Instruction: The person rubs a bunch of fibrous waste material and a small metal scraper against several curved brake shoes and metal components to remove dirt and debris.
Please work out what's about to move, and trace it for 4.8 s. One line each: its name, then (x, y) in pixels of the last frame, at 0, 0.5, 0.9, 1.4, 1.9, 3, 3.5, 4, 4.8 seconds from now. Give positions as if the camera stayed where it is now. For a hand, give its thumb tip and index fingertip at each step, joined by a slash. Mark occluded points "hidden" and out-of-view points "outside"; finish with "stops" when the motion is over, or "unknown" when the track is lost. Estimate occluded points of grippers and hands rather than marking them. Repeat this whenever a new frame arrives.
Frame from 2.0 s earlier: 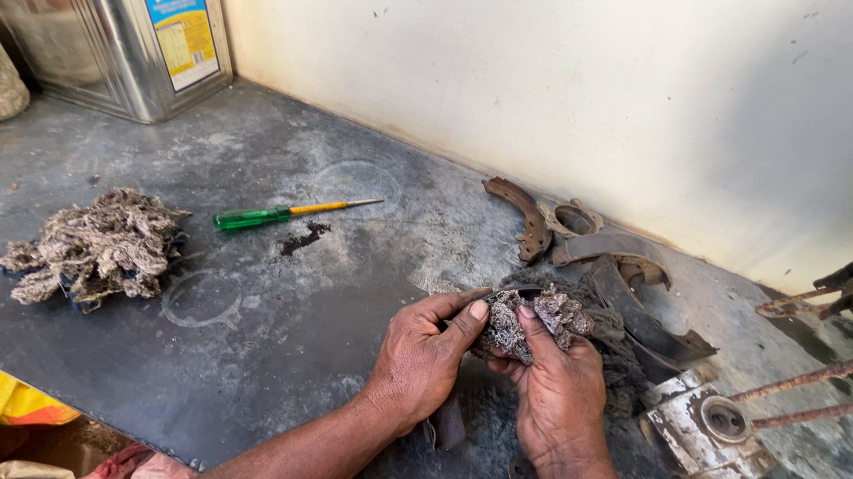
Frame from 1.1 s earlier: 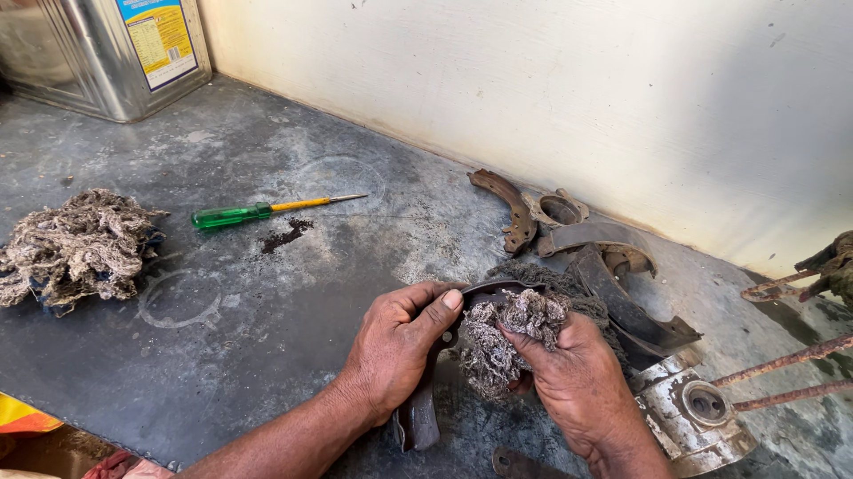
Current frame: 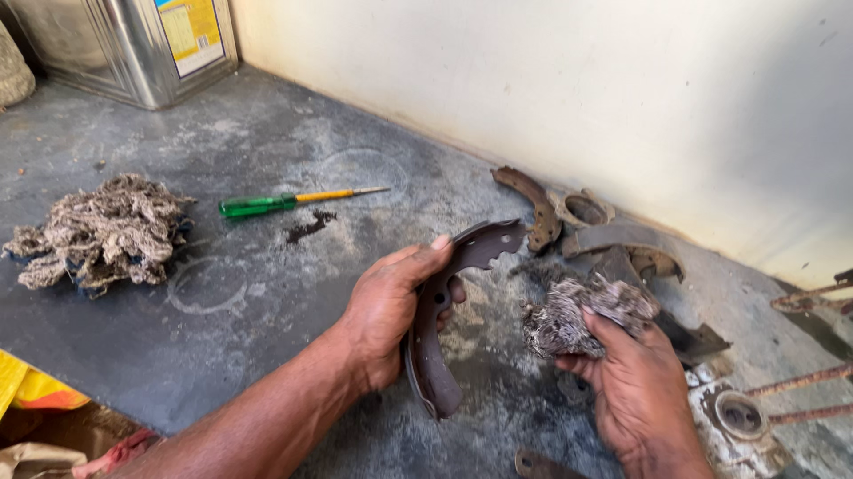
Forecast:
dark curved brake shoe: (435, 295) (454, 336) (449, 347) (440, 305) (423, 327) (413, 333) (409, 318) (428, 327) (421, 338)
small wad of cotton waste: (584, 314) (567, 291) (503, 321) (439, 404) (566, 301) (515, 304) stops
flat metal scraper file: (544, 467) hidden hidden hidden hidden hidden hidden hidden (443, 319)
left hand: (443, 240)/(454, 272) (461, 267)/(488, 294) (458, 272)/(480, 288) (434, 264)/(463, 282) (433, 265)/(454, 286) (445, 262)/(454, 307) (426, 308)/(417, 311) (412, 333)/(403, 325) (413, 339)/(409, 329)
right hand: (593, 313)/(588, 308) (557, 313)/(560, 294) (494, 328)/(490, 300) (430, 430)/(435, 382) (555, 348)/(592, 300) (537, 380)/(550, 353) (548, 406)/(561, 388) (531, 377)/(545, 369) (456, 333)/(454, 297)

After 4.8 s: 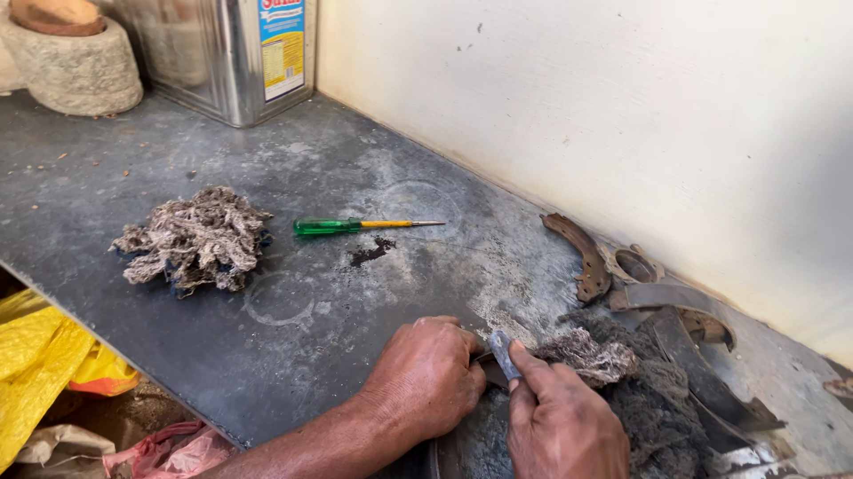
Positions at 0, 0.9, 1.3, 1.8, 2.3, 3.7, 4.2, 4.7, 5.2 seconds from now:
dark curved brake shoe: (482, 375) (476, 386) (473, 388) (476, 386) (465, 394) (514, 360) (504, 360) (510, 360) (510, 363)
flat metal scraper file: (507, 359) (504, 362) (484, 365) (497, 361) (527, 352) (482, 390) (474, 404) (470, 393) (475, 422)
left hand: (476, 375)/(471, 364) (461, 398)/(435, 400) (462, 392)/(442, 395) (466, 400)/(436, 408) outside/(442, 364) (458, 457)/(452, 385) (470, 455)/(465, 360) (467, 452)/(454, 383) (468, 469)/(464, 371)
right hand: (515, 374)/(515, 339) (514, 386)/(519, 351) (504, 392)/(497, 359) (524, 387)/(516, 360) (536, 371)/(539, 327) (508, 425)/(500, 380) (498, 431)/(491, 389) (492, 424)/(486, 374) (478, 442)/(472, 393)

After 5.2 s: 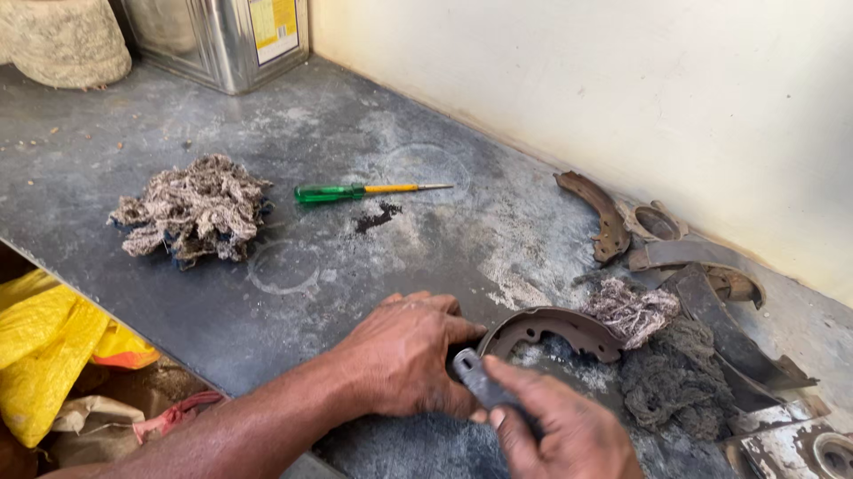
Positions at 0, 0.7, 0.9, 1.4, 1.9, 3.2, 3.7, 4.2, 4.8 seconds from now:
dark curved brake shoe: (522, 326) (534, 326) (518, 329) (510, 286) (507, 326) (499, 347) (508, 354) (507, 354) (513, 350)
flat metal scraper file: (486, 387) (498, 357) (566, 342) (603, 356) (597, 374) (514, 319) (536, 324) (531, 328) (554, 317)
left hand: (480, 434)/(474, 337) (486, 440)/(494, 324) (516, 390)/(473, 318) (469, 287)/(468, 265) (506, 375)/(469, 336) (502, 376)/(482, 348) (501, 393)/(479, 377) (501, 394)/(485, 368) (498, 393)/(471, 366)
right hand: (490, 408)/(483, 358) (521, 377)/(519, 342) (572, 373)/(571, 340) (622, 403)/(623, 372) (593, 393)/(596, 358) (531, 356)/(533, 309) (562, 356)/(562, 305) (550, 365)/(552, 303) (567, 346)/(574, 285)

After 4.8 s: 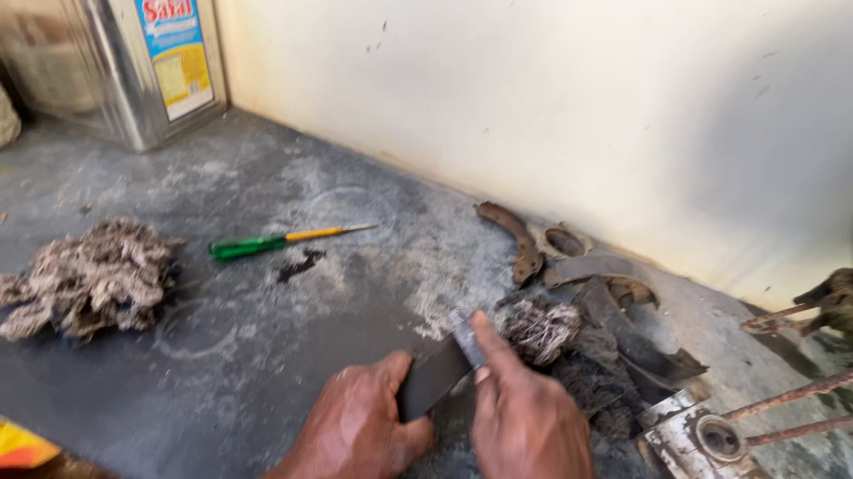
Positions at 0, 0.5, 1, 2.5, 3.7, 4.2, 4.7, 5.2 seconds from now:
dark curved brake shoe: (432, 378) (427, 377) (417, 372) (416, 361) (429, 369) (425, 360) (438, 339) (444, 327)
flat metal scraper file: (468, 342) (456, 338) (474, 348) (467, 369) (481, 390) (478, 385) (491, 365) (492, 351)
left hand: (421, 422)/(393, 400) (421, 421)/(398, 399) (382, 424)/(379, 395) (386, 383)/(376, 355) (400, 390)/(395, 362) (394, 384)/(391, 351) (415, 356)/(410, 331) (417, 345)/(407, 327)
right hand: (480, 367)/(483, 310) (478, 370)/(478, 322) (492, 374)/(492, 336) (465, 394)/(469, 330) (483, 420)/(485, 342) (482, 422)/(483, 355) (486, 378)/(490, 320) (502, 389)/(506, 336)

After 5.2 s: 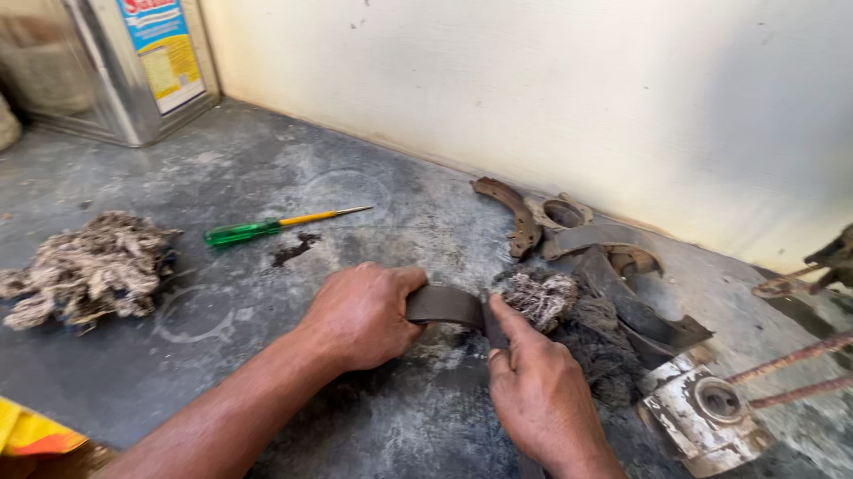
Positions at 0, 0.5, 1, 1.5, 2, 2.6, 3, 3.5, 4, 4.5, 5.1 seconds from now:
dark curved brake shoe: (444, 306) (443, 313) (443, 310) (442, 301) (433, 303) (442, 302) (426, 291) (422, 267) (421, 268) (425, 275) (429, 261)
flat metal scraper file: (494, 329) (494, 326) (487, 351) (502, 426) (477, 430) (484, 422) (484, 405) (473, 356) (464, 341) (479, 372) (491, 387)
left hand: (416, 325)/(407, 308) (419, 326)/(411, 309) (421, 330)/(421, 308) (423, 320)/(416, 301) (430, 327)/(418, 302) (437, 324)/(423, 302) (429, 326)/(407, 291) (407, 292)/(398, 274) (413, 290)/(403, 270) (411, 293)/(399, 276) (412, 283)/(404, 267)
right hand: (505, 366)/(510, 313) (491, 347)/(500, 291) (478, 336)/(484, 279) (482, 320)/(490, 273) (464, 324)/(473, 268) (477, 322)/(493, 275) (476, 312)/(495, 262) (459, 287)/(470, 244) (452, 282)/(471, 234) (457, 282)/(467, 231) (461, 284)/(467, 229)

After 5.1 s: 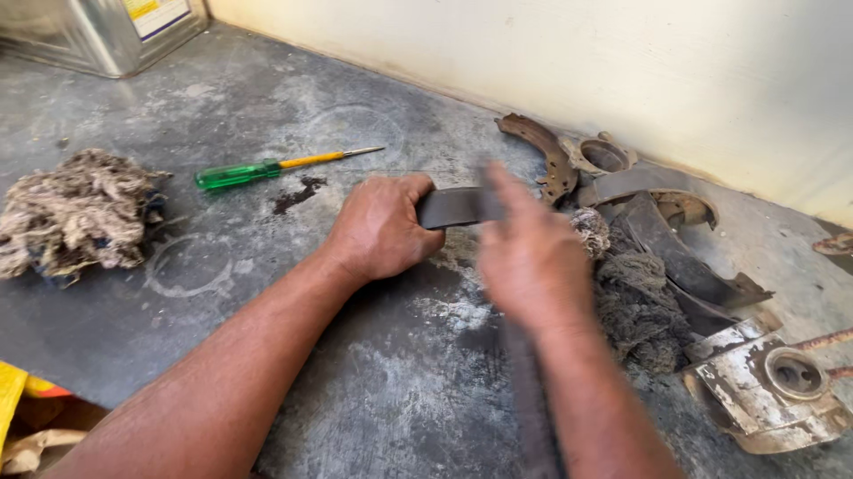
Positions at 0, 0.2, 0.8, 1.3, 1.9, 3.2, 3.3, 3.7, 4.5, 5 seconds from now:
dark curved brake shoe: (450, 208) (448, 214) (454, 222) (447, 218) (433, 222) (424, 208) (428, 199) (425, 199) (417, 220) (413, 229)
flat metal scraper file: (517, 346) (495, 347) (505, 294) (466, 277) (457, 246) (413, 236) (399, 231) (398, 229) (449, 211) (432, 230)
left hand: (431, 233)/(422, 215) (439, 236)/(424, 216) (433, 240)/(420, 227) (439, 241)/(421, 224) (440, 258)/(423, 231) (368, 143)/(445, 193) (358, 141)/(436, 196) (346, 142)/(431, 194) (351, 143)/(444, 199) (349, 146)/(442, 200)
right hand: (487, 234)/(496, 171) (469, 241)/(476, 183) (493, 240)/(512, 183) (454, 247)/(465, 190) (457, 248)/(473, 194) (410, 254)/(420, 186) (405, 258)/(399, 192) (401, 251)/(403, 185) (458, 241)/(468, 188) (441, 260)/(444, 211)

